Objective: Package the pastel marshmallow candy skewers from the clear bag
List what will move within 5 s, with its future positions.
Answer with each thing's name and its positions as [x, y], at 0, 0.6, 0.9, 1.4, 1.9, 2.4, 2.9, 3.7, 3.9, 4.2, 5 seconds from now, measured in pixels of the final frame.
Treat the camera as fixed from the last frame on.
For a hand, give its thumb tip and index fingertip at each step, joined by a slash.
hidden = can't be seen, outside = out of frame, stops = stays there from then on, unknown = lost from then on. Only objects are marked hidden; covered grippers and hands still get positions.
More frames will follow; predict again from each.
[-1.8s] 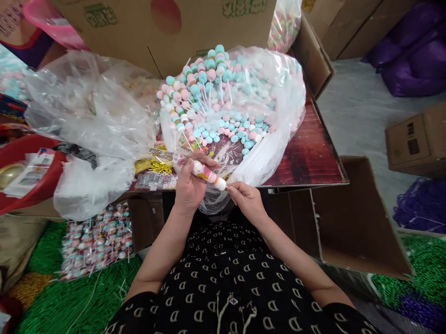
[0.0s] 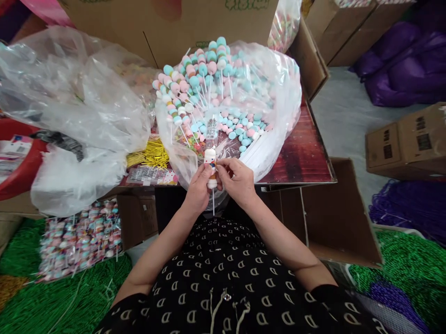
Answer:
pastel marshmallow candy skewer: [211, 171] [211, 173] [212, 171] [205, 160] [208, 159] [208, 159] [204, 157] [201, 163] [196, 171] [199, 168] [208, 169]
clear printed candy wrapper: [211, 146] [219, 156] [217, 154] [196, 138] [200, 138] [198, 142] [190, 148] [187, 149] [175, 155] [180, 154] [206, 148]
left hand: [214, 163]/[214, 169] [215, 170]/[216, 172] [214, 166]/[216, 166] [204, 157]/[203, 155] [200, 158]/[199, 157] [197, 162]/[202, 162] [199, 166]/[200, 167] [194, 155]/[198, 154] [176, 146]/[188, 146] [189, 152]/[196, 151] [215, 171]/[213, 170]
right hand: [218, 165]/[213, 166] [221, 173]/[217, 174] [221, 171]/[218, 171] [215, 186]/[207, 184] [216, 187]/[208, 182] [215, 186]/[208, 180] [216, 177]/[207, 174] [217, 181]/[209, 184] [216, 185]/[209, 191] [215, 183]/[207, 190] [217, 166]/[211, 166]

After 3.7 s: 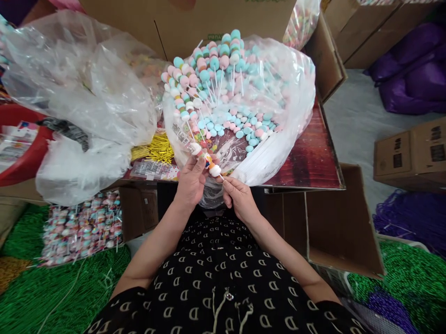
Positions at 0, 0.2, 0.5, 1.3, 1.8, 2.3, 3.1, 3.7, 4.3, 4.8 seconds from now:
pastel marshmallow candy skewer: [207, 161] [202, 169] [205, 166] [214, 167] [213, 169] [214, 168] [217, 167] [209, 160] [209, 154] [206, 156]
clear printed candy wrapper: [194, 146] [182, 151] [187, 150] [213, 145] [214, 147] [215, 147] [222, 150] [207, 142] [200, 133] [198, 148]
left hand: [201, 152]/[205, 151] [183, 142]/[195, 143] [196, 149]/[203, 148] [221, 169]/[220, 169] [220, 169]/[219, 171] [221, 168]/[219, 171] [221, 169]/[222, 159] [211, 158]/[208, 152] [202, 159]/[201, 156] [204, 171]/[204, 172]
right hand: [223, 181]/[214, 182] [222, 184]/[213, 190] [220, 182]/[211, 188] [223, 164]/[217, 164] [222, 165]/[217, 166] [221, 166]/[217, 167] [222, 168]/[220, 173] [218, 182]/[214, 174] [215, 184]/[209, 182] [215, 177]/[207, 177]

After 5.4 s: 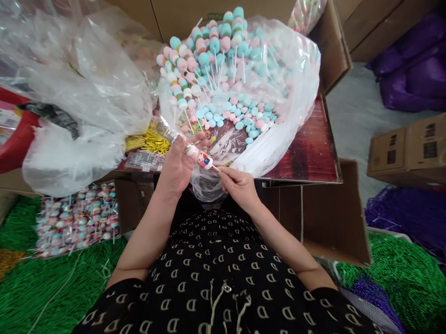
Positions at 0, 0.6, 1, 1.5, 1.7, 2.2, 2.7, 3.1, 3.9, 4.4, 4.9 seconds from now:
pastel marshmallow candy skewer: [200, 157] [203, 157] [203, 150] [199, 149] [198, 149] [199, 147] [195, 143] [194, 144] [204, 152] [195, 151] hidden
clear printed candy wrapper: [187, 147] [193, 146] [194, 135] [190, 142] [190, 143] [196, 143] [193, 141] [193, 142] [204, 148] [198, 145] hidden
left hand: [184, 134]/[194, 134] [200, 143]/[207, 146] [212, 155]/[213, 163] [217, 161]/[213, 176] [218, 159]/[213, 175] [209, 153]/[213, 157] [209, 156]/[212, 161] [213, 154]/[213, 148] [212, 173]/[205, 187] [196, 166]/[199, 174] unknown
right hand: [218, 172]/[210, 168] [214, 173]/[207, 170] [219, 170]/[210, 169] [217, 166]/[211, 161] [217, 167]/[209, 153] [218, 170]/[209, 159] [215, 170]/[209, 167] [212, 174]/[204, 170] [201, 154]/[194, 149] [184, 158]/[190, 146] [159, 147]/[160, 149]

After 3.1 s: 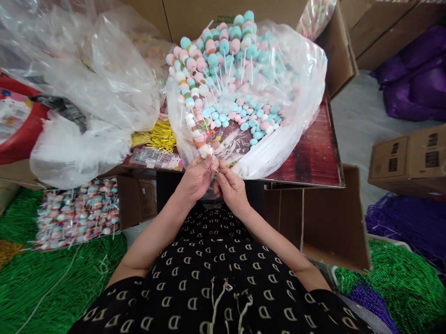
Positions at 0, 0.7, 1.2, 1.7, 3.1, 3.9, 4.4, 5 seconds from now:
pastel marshmallow candy skewer: [200, 142] [210, 150] [202, 148] hidden [135, 143] [157, 137] [164, 135] [146, 134]
clear printed candy wrapper: [199, 140] [211, 147] [205, 143] hidden [132, 138] [156, 133] [163, 131] [145, 129]
gold twist tie: hidden hidden hidden hidden hidden [171, 151] [175, 151] [158, 146]
left hand: [219, 153]/[218, 147] [218, 171]/[210, 184] [202, 164]/[204, 172] unknown
right hand: [217, 173]/[208, 168] [208, 152]/[200, 148] [192, 155]/[196, 144] [164, 144]/[165, 147] [177, 140]/[180, 144] [178, 147]/[182, 151] [184, 150]/[185, 153] [170, 146]/[167, 150]

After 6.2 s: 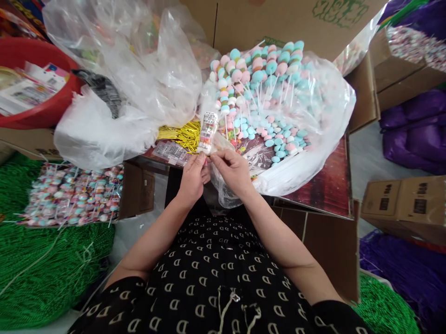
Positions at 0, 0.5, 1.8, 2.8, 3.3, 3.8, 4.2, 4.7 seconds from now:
pastel marshmallow candy skewer: [207, 136] [231, 152] [225, 141] [230, 145] [231, 146] [232, 149] [233, 148] [231, 145]
clear printed candy wrapper: [208, 131] [234, 148] [227, 137] [232, 142] stops
gold twist tie: [208, 156] [219, 172] [220, 162] [223, 163] [222, 167] [224, 166] stops
left hand: [209, 149]/[205, 165] [223, 165]/[217, 183] [215, 152]/[216, 172] [224, 157]/[219, 172] unknown
right hand: [211, 156]/[209, 161] [224, 171]/[214, 165] [224, 160]/[223, 162] [227, 162]/[225, 166] [224, 166]/[221, 169] [228, 165]/[227, 171] [228, 164]/[227, 170] [233, 162]/[230, 168]

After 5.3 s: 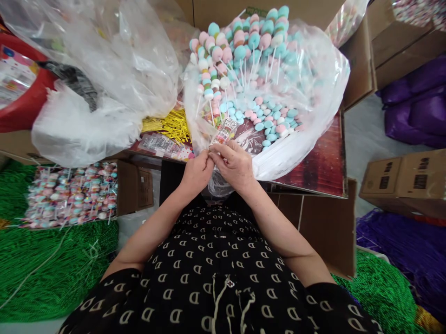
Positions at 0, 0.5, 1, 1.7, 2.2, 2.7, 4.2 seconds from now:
pastel marshmallow candy skewer: [222, 135] [221, 137] [221, 134] [218, 135] [216, 133] [214, 129] [219, 131]
clear printed candy wrapper: [224, 132] [223, 133] [223, 131] [221, 130] [218, 128] [217, 125] [221, 127]
left hand: [211, 156]/[212, 163] [210, 158]/[210, 165] [216, 152]/[212, 161] [215, 149]/[211, 159] [211, 147]/[208, 157] [211, 143]/[209, 154] [214, 150]/[208, 159]
right hand: [210, 152]/[207, 151] [209, 153]/[206, 157] [218, 155]/[217, 158] [217, 152]/[218, 155] [216, 156]/[210, 146] [213, 149]/[209, 148] [214, 151]/[213, 158]

